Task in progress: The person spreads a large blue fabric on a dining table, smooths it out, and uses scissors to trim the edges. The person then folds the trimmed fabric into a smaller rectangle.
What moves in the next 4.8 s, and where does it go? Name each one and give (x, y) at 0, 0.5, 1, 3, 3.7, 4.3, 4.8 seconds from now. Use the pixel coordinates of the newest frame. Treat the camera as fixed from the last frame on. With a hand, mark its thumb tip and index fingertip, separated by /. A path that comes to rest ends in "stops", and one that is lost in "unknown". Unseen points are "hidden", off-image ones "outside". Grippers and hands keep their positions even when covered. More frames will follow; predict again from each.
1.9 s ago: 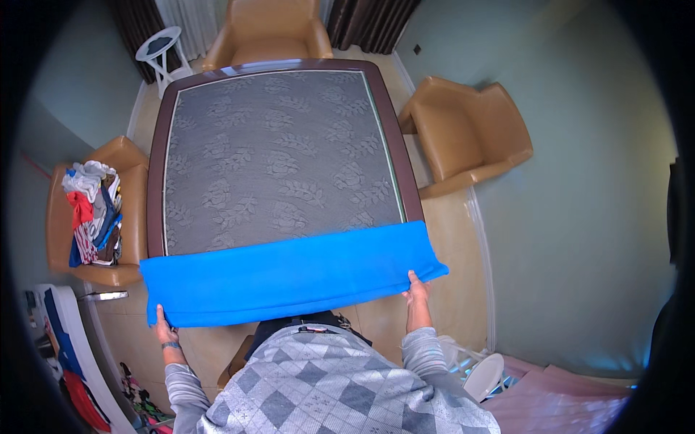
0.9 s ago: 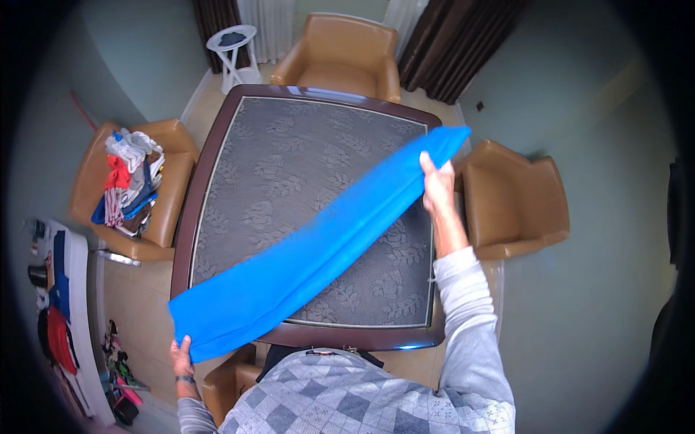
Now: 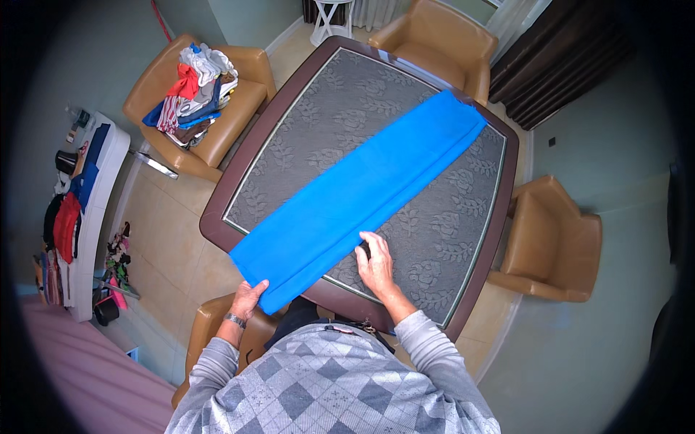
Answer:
blue fabric: (356, 200) (341, 210) (352, 197) (361, 212) (361, 214) (357, 217) (360, 209)
left hand: (267, 282)/(266, 276) (244, 307)/(241, 293) (296, 238)/(293, 227) (265, 243)/(263, 241) (262, 249)/(263, 239) (259, 250)/(258, 243) (310, 238)/(310, 217)
right hand: (359, 248)/(363, 233) (306, 234)/(305, 219) (317, 231)/(302, 232) (311, 284)/(313, 277) (309, 289)/(309, 284) (309, 290)/(311, 289) (317, 264)/(320, 244)

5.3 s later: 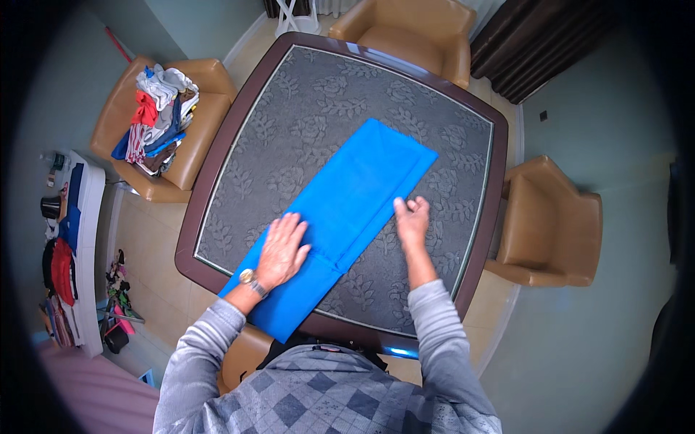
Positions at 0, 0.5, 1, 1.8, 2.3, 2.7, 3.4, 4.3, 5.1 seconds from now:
blue fabric: (335, 222) (320, 214) (325, 233) (319, 242) (315, 247) (315, 247) (286, 270) (286, 270) (281, 273)
left hand: (307, 247)/(304, 223) (356, 182)/(353, 181) (300, 180)/(334, 184) (314, 198)/(307, 196) (350, 216)/(347, 188) (325, 197)/(317, 170) (249, 303)/(232, 301) (233, 293)/(229, 296) (236, 289)/(228, 286)
right hand: (395, 199)/(412, 197) (401, 149)/(402, 148) (364, 239)/(350, 232) (357, 231)/(363, 217) (349, 210)/(354, 185) (357, 209)/(367, 186) (356, 188)/(363, 182) (361, 184)/(369, 178) (361, 191)/(371, 174)

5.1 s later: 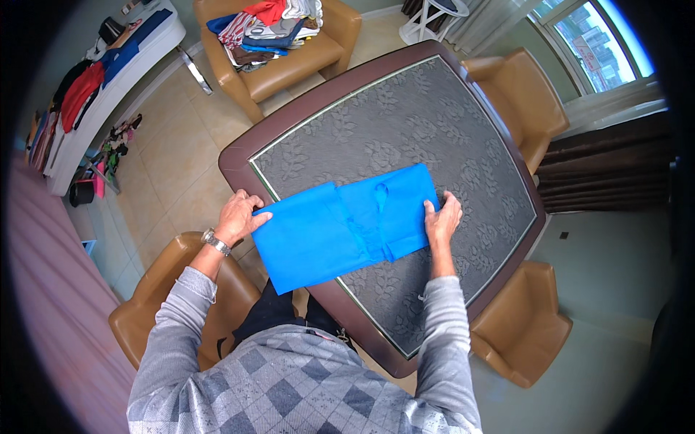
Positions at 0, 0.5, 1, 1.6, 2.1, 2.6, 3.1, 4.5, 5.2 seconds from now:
blue fabric: (343, 228) (357, 226) (369, 224) (356, 224) (361, 229) (361, 229) (347, 223) (302, 233) (313, 245)
left hand: (267, 216)/(260, 209) (297, 208)/(293, 204) (355, 189)/(349, 175) (362, 183)/(357, 176) (402, 211)/(417, 199) (396, 193)/(404, 170) (259, 215)/(240, 206) (298, 227)/(302, 226) (314, 215)/(316, 210)
right hand: (428, 204)/(444, 195) (341, 273)/(349, 258) (387, 257)/(382, 264) (370, 253)/(367, 262) (413, 227)/(425, 223) (396, 219)/(421, 211) (414, 205)/(423, 203) (288, 259)/(292, 257) (345, 249)/(346, 244)

